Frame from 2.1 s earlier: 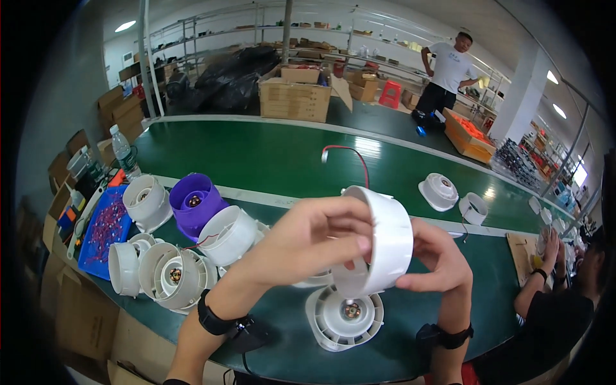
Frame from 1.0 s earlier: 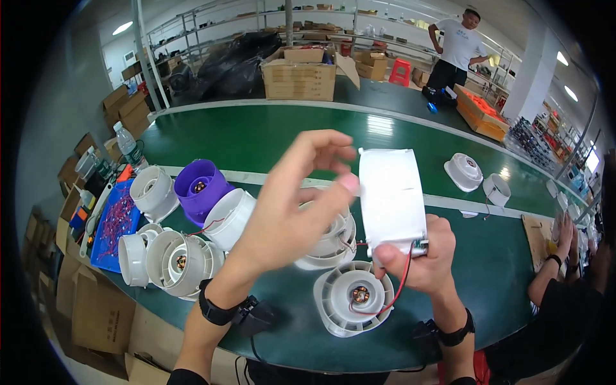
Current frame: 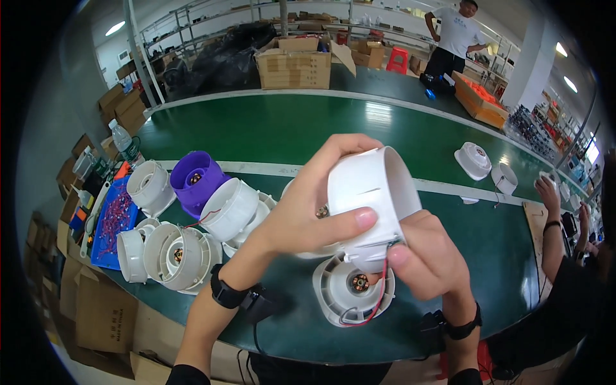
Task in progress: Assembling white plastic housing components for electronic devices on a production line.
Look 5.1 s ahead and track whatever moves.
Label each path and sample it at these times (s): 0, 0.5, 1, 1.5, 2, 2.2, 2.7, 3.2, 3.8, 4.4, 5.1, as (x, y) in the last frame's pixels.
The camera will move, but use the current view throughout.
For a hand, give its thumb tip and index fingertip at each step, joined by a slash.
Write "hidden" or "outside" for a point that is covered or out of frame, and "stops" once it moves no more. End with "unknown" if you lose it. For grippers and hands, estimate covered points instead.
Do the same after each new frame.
white plastic ring with red wire: (373, 207) (375, 230) (307, 291) (307, 227) (323, 215) (322, 233) (421, 217) (455, 236) (418, 165) (451, 155) (451, 155)
white motor base housing: (354, 289) (354, 289) (354, 289) (354, 289) (354, 289) (354, 289) (363, 297) (361, 294) (416, 313) (362, 116) (386, 140)
left hand: (375, 219)/(373, 142) (361, 228)/(380, 149) (349, 209)/(395, 229) (371, 203)/(374, 161) (360, 224)/(366, 162) (362, 186)/(364, 165) (366, 315)/(389, 276) (297, 293)/(324, 252) (369, 303)/(375, 243) (357, 137)/(375, 118) (333, 215)/(344, 171)
right hand: (384, 275)/(377, 262) (347, 288)/(382, 286) (324, 340)/(354, 326) (345, 251)/(329, 237) (352, 268)/(351, 255) (355, 262)/(350, 245) (414, 200)/(419, 201) (414, 213)/(419, 204) (413, 183)/(414, 175) (420, 188)/(420, 177) (422, 187)/(421, 178)

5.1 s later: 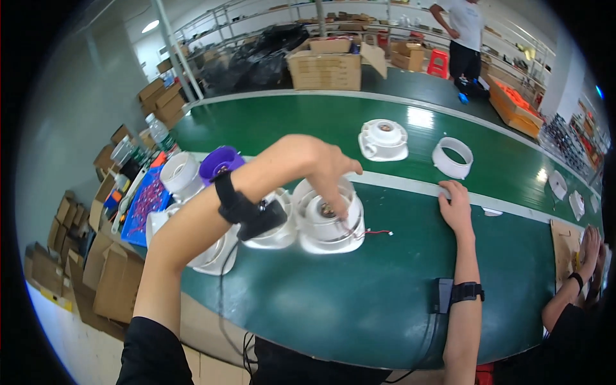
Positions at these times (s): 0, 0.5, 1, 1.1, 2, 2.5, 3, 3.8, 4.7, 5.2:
white plastic ring with red wire: (324, 207) (326, 213) (380, 231) (379, 229) (374, 231) (363, 212) (352, 238) (384, 186) (358, 235) (378, 280)
white motor base housing: (330, 223) (325, 232) (369, 248) (364, 246) (353, 255) (346, 260) stops
left hand: (338, 214)/(357, 172) (323, 236)/(357, 184) (361, 258)/(396, 193) (354, 256)/(384, 187) (372, 267)/(351, 252) (352, 190)/(366, 167) (337, 187)/(342, 168) (346, 211)/(320, 166) (297, 166)/(307, 159) (284, 165)/(289, 168)
right hand: (442, 195)/(442, 185) (363, 200)/(362, 184) (409, 217)/(409, 220) (414, 217)/(412, 224) (421, 201)/(401, 156) (419, 190)/(400, 145) (379, 208)/(352, 172) (387, 162)/(375, 186) (358, 270)/(369, 271) (365, 273)/(381, 275)

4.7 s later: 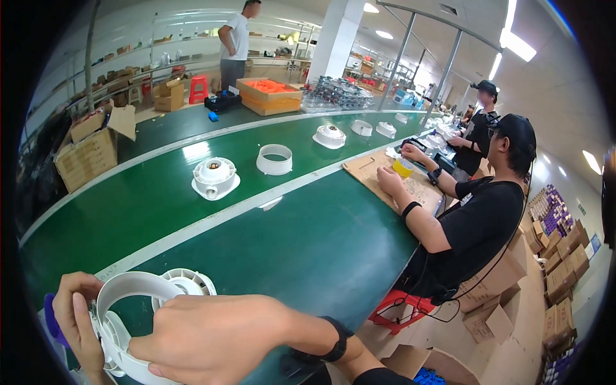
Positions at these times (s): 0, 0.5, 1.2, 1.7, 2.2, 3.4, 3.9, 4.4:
white plastic ring with red wire: (142, 325) (173, 354) (155, 336) (125, 300) (106, 306) (157, 259) (154, 238) (90, 307)
left hand: (81, 291)/(87, 278) (79, 293)/(82, 294) (84, 303)/(76, 286) (78, 303)/(77, 240) (168, 349)/(91, 244) (149, 332)/(88, 248) (169, 332)/(116, 291) (115, 364)/(43, 272)
right hand: (161, 353)/(174, 346) (172, 350)/(188, 342) (146, 325)/(171, 325) (120, 293)/(135, 294) (155, 342)/(150, 324) (219, 295)/(191, 245) (213, 251)/(197, 214) unknown

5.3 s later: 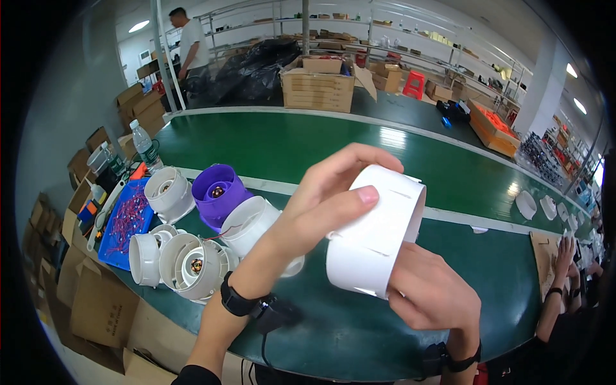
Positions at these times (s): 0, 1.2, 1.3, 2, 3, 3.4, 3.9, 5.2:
white plastic ring with red wire: (375, 231) (446, 195) (447, 196) (466, 192) stops
white motor base housing: hidden (404, 255) (405, 254) (406, 181) (392, 194) stops
white plastic ring with red wire: (249, 224) (249, 224) (249, 224) (249, 224) (266, 225) (297, 234) (378, 252) (397, 242)
white motor base housing: (274, 250) (274, 250) (274, 250) (274, 250) (279, 249) (286, 255) (331, 262) (342, 267)
left hand: (378, 195)/(391, 160) (382, 283)/(391, 222) (382, 281)/(391, 221) (410, 196)/(389, 153) (287, 252)/(286, 225) (306, 270)/(313, 244) (383, 288)/(391, 273) (352, 221)/(355, 221)
right hand: (393, 296)/(373, 271) (439, 217)/(441, 208) (441, 216)/(443, 208) (446, 216)/(455, 200) (452, 209)/(447, 202) (419, 227)/(411, 227) (404, 251)/(398, 233) (410, 242)/(396, 236)

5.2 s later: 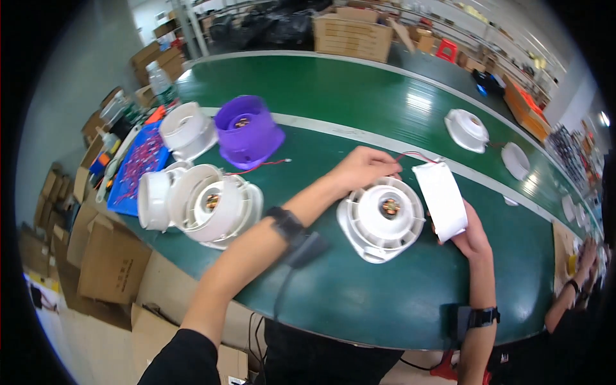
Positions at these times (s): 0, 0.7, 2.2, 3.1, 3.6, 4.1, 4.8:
white plastic ring with red wire: (441, 200) (475, 190) (455, 192) (465, 178) (457, 132) stops
white motor base housing: (382, 218) (384, 224) (384, 224) (389, 221) (388, 221) (393, 198) (379, 107)
left hand: (397, 168)/(400, 170) (422, 171)/(423, 160) (436, 186)/(439, 172) (390, 252)/(417, 194) (399, 260)/(425, 199) (411, 228)/(424, 174) (406, 115)/(382, 88)
right hand: (455, 202)/(440, 194) (475, 195)/(462, 183) (485, 198)/(489, 179) (469, 196)/(463, 188) (468, 138)/(476, 141) (458, 180)/(453, 167) (451, 185)/(443, 184)

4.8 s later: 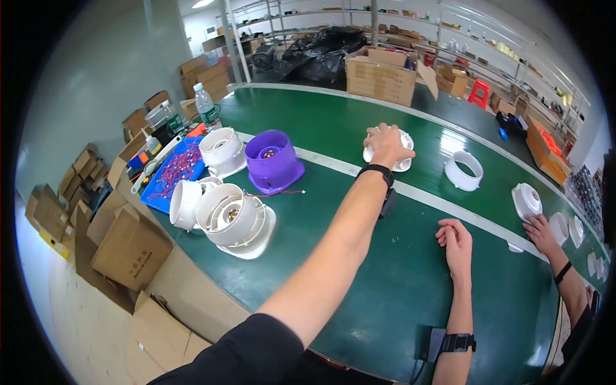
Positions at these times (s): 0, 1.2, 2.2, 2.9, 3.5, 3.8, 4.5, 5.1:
white motor base housing: (389, 149) (430, 160) (430, 160) (430, 160) (430, 160) hidden hidden hidden
white plastic ring with red wire: (228, 214) (243, 214) (406, 222) (453, 166) (483, 177) (479, 186) (454, 195) (445, 187)
white motor base housing: (241, 226) (251, 231) (366, 264) stops
left hand: (414, 157)/(395, 130) (249, 236)/(253, 210) (404, 258)/(425, 238) (457, 233)/(483, 121) (489, 214)/(478, 118) (460, 240)/(502, 154) (461, 255)/(490, 154) (445, 154)/(439, 105)
right hand: (448, 226)/(440, 225) (450, 225)/(443, 223) (451, 222)/(444, 218) (493, 169)/(480, 142) (479, 258)/(477, 210) (496, 232)/(461, 182) (448, 276)/(444, 267) (460, 262)/(433, 241)

